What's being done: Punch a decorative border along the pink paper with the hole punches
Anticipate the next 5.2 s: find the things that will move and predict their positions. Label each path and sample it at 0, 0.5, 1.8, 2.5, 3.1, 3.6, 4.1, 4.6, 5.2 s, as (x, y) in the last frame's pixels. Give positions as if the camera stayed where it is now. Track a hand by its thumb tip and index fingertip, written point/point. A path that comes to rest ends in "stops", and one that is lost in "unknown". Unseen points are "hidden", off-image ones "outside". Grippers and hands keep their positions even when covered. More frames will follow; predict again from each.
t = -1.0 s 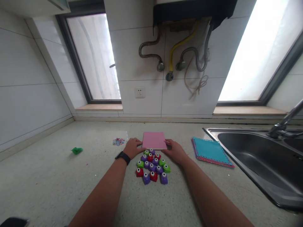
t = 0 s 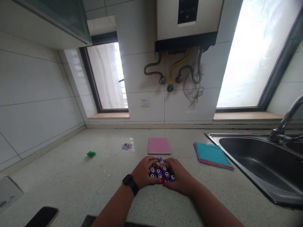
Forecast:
pink paper sheet: (159, 146) (159, 146) (159, 146) (159, 146) (159, 146) (159, 146) (163, 145) (170, 137) (156, 166)
bunch of colorful hole punches: (160, 171) (159, 169) (160, 163) (163, 160) stops
left hand: (162, 184)/(160, 160) (160, 183)/(157, 160) (153, 173)/(150, 154) (147, 181)/(148, 161) (141, 175)/(133, 176) (140, 172)/(132, 176) (139, 172)/(132, 176) (140, 169)/(133, 174) (142, 166)/(145, 171)
right hand: (166, 185)/(163, 162) (163, 181)/(160, 160) (168, 174)/(168, 154) (179, 152)/(178, 149) (182, 146)/(181, 153) (166, 149)/(174, 150) (171, 148)/(175, 151) (181, 140)/(183, 141) (168, 153)/(170, 155)

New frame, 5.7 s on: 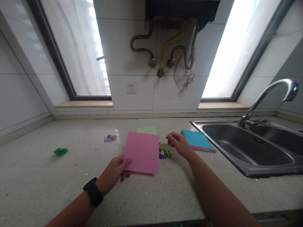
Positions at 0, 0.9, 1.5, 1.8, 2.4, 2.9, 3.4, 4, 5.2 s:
pink paper sheet: (142, 153) (135, 145) (133, 143) (133, 143) (134, 144) stops
green hole punch: (169, 154) (170, 144) (166, 138) (166, 136) (161, 140) (156, 145) (156, 146) (156, 145) (153, 154)
left hand: (132, 159)/(131, 167) (126, 154)/(128, 159) (124, 153)/(126, 158) (125, 152)/(126, 157) (125, 153)/(127, 157) (125, 154)/(126, 159) stops
right hand: (168, 136)/(167, 140) (170, 141)/(171, 147) (167, 141)/(167, 135) (164, 141)/(166, 134) (161, 141)/(159, 138) (156, 146)/(153, 145) (155, 147)/(153, 145) (156, 147)/(154, 144) (151, 153)/(152, 157)

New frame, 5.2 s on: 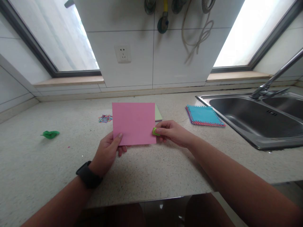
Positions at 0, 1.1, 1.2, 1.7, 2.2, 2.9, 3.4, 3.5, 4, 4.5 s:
pink paper sheet: (134, 124) (131, 122) (132, 122) (131, 122) (130, 125) (131, 128) (133, 127) (133, 128) (133, 132) (133, 127)
green hole punch: (155, 132) (151, 133) (151, 134) (150, 136) (151, 134) stops
left hand: (122, 134)/(124, 141) (121, 133)/(123, 137) (120, 132)/(123, 137) (120, 132)/(123, 136) (127, 136)/(126, 134) (127, 138)/(129, 133) (126, 136)/(129, 134) (127, 137)/(130, 134) (126, 134)/(131, 135) (126, 135)/(129, 134)
right hand: (154, 131)/(155, 135) (148, 130)/(151, 137) (148, 130)/(152, 137) (147, 132)/(151, 138) (149, 130)/(156, 137) (150, 133)/(156, 138) (150, 133)/(155, 138) (150, 133)/(155, 138) (150, 133)/(154, 138) (152, 131)/(153, 136)

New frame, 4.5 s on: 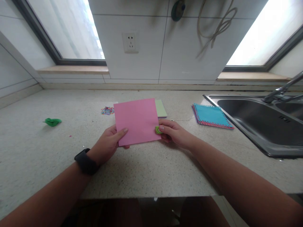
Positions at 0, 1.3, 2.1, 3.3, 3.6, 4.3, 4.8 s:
right hand: (157, 127)/(158, 132) (154, 131)/(160, 138) (153, 132)/(160, 141) stops

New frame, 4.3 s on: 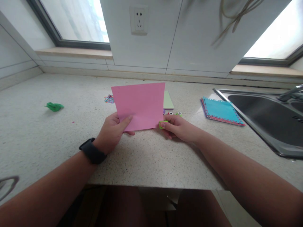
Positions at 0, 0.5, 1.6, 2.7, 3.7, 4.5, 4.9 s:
pink paper sheet: (140, 107) (140, 107) (139, 107) (146, 113) (141, 111) (122, 104) (121, 104)
green hole punch: (162, 125) (162, 125) (165, 122) (169, 139) stops
left hand: (135, 115)/(135, 115) (136, 116)/(136, 115) (134, 115)/(134, 114) (134, 119)/(135, 119) (143, 133)/(139, 141) (134, 121)/(129, 139) (134, 120)/(128, 138)
right hand: (160, 124)/(165, 131) (159, 124)/(165, 132) (163, 119)/(166, 126) (170, 128)/(170, 130) (156, 119)/(161, 130) (184, 105)/(183, 106) (177, 131)/(177, 127)

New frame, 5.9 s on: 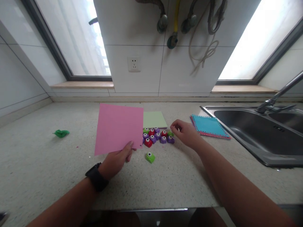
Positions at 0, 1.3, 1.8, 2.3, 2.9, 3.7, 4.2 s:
pink paper sheet: (120, 129) (127, 130) (133, 132) (144, 136) (133, 135) (136, 143) hidden
purple hole punch: (170, 139) (161, 125) (162, 125) (163, 127) (161, 131) (162, 134) (159, 135)
left hand: (131, 142)/(127, 159) (138, 143)/(133, 160) (143, 145)/(140, 155) (143, 148)/(145, 152) (142, 146)/(138, 159) (143, 150)/(141, 151) unknown
right hand: (171, 128)/(172, 130) (161, 127)/(163, 123) (162, 130)/(162, 119) (163, 130)/(165, 122) (159, 138)/(162, 127) (159, 143)/(162, 131) (159, 137)/(157, 139)

